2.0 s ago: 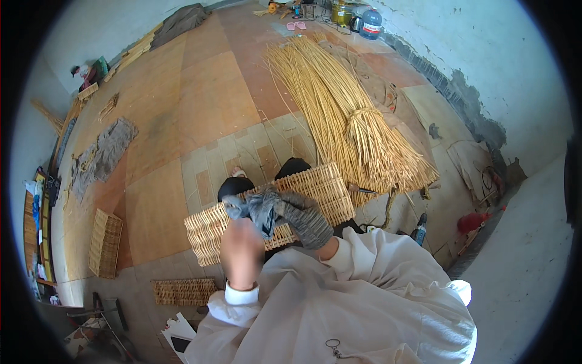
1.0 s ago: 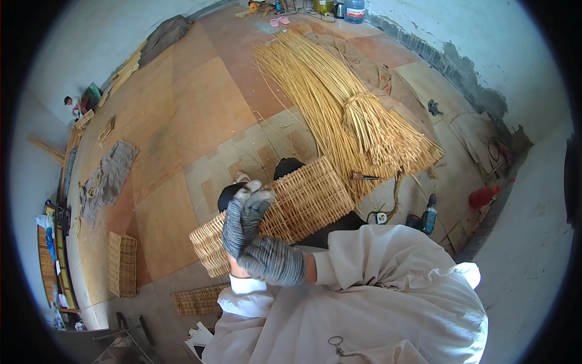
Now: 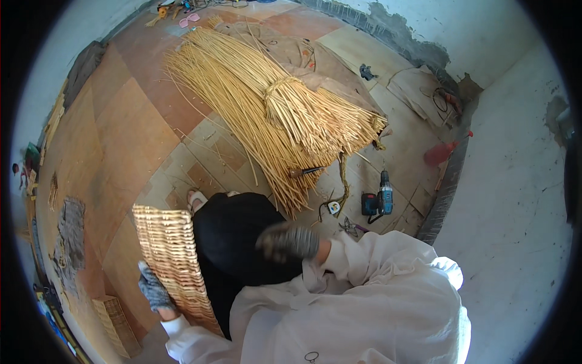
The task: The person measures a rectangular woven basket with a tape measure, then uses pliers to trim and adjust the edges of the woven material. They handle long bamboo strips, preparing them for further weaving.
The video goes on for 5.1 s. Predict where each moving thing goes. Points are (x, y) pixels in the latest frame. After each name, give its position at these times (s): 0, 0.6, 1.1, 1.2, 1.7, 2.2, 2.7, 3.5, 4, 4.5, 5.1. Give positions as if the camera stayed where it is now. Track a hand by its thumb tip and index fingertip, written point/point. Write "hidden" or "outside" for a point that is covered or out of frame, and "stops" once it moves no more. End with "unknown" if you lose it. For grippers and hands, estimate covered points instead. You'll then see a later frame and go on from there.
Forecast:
rectangular woven wicker panel: (176, 266) (196, 273) (207, 285) (211, 289) (209, 282) (208, 284) (207, 278) (209, 280) (207, 261) (210, 267) (210, 267)
handful of long bamboo strips: hidden hidden hidden (239, 135) (226, 146) (224, 142) (236, 132) (231, 139) (231, 126) (169, 140) (49, 84)
left hand: (143, 262)/(158, 261) (157, 263)/(165, 268) (166, 298)/(166, 288) (177, 300)/(168, 289) (168, 291)/(163, 282) (169, 294)/(164, 286) (171, 291)/(167, 283) (169, 293)/(163, 284) (166, 259)/(176, 265) (201, 238)/(185, 202) unknown
right hand: (267, 244)/(258, 245) (296, 210)/(297, 209) (266, 178)/(270, 176) (270, 172)/(274, 171) (249, 188)/(253, 188) (237, 196)/(239, 197) (269, 176)/(272, 177) (264, 188)/(270, 188) (253, 166)/(250, 170) (260, 228)/(253, 234) (194, 165)/(199, 153)

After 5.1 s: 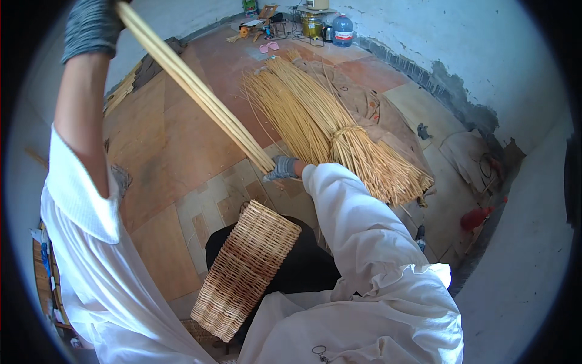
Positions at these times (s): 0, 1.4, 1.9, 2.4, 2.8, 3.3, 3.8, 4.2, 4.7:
rectangular woven wicker panel: (246, 268) (246, 268) (246, 268) (239, 280) (241, 278) (237, 280) (235, 282) (233, 282) (215, 291)
handful of long bamboo strips: (173, 66) (234, 73) (226, 194) (149, 178) (132, 169) (129, 171) (137, 171) (164, 182) (222, 221)
right hand: (264, 179)/(269, 171) (273, 235)/(262, 213) (357, 214)/(361, 206) (227, 175)/(237, 188) (201, 171)/(208, 178) (194, 173)/(199, 180) (207, 173)/(212, 180) (252, 201)/(264, 208) (393, 242)/(397, 240)

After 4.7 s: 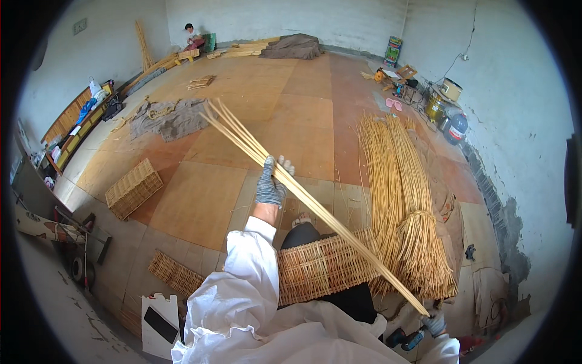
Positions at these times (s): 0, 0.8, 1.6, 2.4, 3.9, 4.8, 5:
handful of long bamboo strips: (326, 217) (327, 250) (313, 244) (310, 245) (298, 229) (281, 253) (295, 243)
single long bamboo strip: hidden hidden hidden hidden hidden (400, 119) (295, 35)
left hand: (269, 160)/(279, 160) (322, 234)/(319, 219) (312, 235)/(305, 218) (319, 245)/(294, 221) (297, 204)/(301, 206) (278, 232)/(281, 230) (302, 226)/(303, 225)
right hand: (421, 317)/(422, 319) (364, 297)/(364, 290) (340, 276)/(341, 268) (340, 276)/(340, 268) (344, 276)/(342, 269) (443, 221)/(444, 218) (317, 12)/(322, 6)

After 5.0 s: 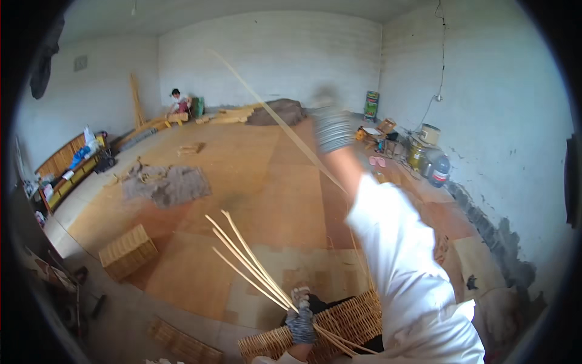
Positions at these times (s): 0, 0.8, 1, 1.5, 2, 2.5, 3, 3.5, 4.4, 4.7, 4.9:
rectangular woven wicker panel: (320, 329) (320, 329) (320, 329) (320, 329) (320, 329) (320, 329) (320, 329) (320, 328) (305, 336) stops
handful of long bamboo strips: (300, 316) (285, 295) (295, 297) (364, 296) (298, 260) (363, 241) (388, 239) (438, 267) (432, 276) (433, 283) (433, 283)
single long bamboo strip: (289, 131) (192, 155) (192, 155) (192, 155) hidden hidden hidden hidden hidden hidden hidden
left hand: (305, 301)/(305, 300) (302, 294)/(291, 285) (292, 286)/(262, 279) (267, 293)/(264, 284) (311, 187)/(309, 218) (382, 223)/(389, 225) (390, 270)/(385, 275) (326, 316)/(317, 303) (319, 319)/(305, 307) stops
right hand: (309, 108)/(311, 99) (344, 350)/(347, 336) (363, 344)/(369, 339) (414, 308)/(418, 292) (351, 331)/(345, 315) (389, 309)/(378, 310) (398, 302)/(398, 304) (431, 308)/(430, 311) (424, 316)/(432, 314) (380, 331)/(384, 330) (378, 330)/(381, 330)

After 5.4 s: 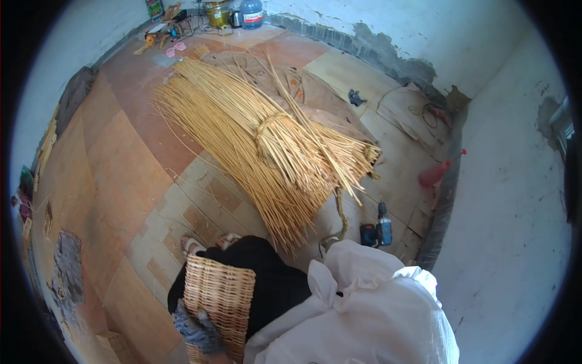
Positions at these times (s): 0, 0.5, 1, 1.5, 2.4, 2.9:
rectangular woven wicker panel: (218, 308) (237, 307) (240, 306) (224, 309) (249, 318) (246, 316)
left hand: (200, 311)/(180, 303) (201, 295)/(194, 285) (209, 318)/(186, 312) (203, 314)/(186, 306) (207, 312)/(191, 302) (204, 314)/(192, 305)
right hand: (312, 239)/(314, 235) (325, 257)/(326, 253) (294, 264)/(294, 262) (311, 275)/(310, 273) (260, 218)/(257, 214) (269, 215)/(270, 209)

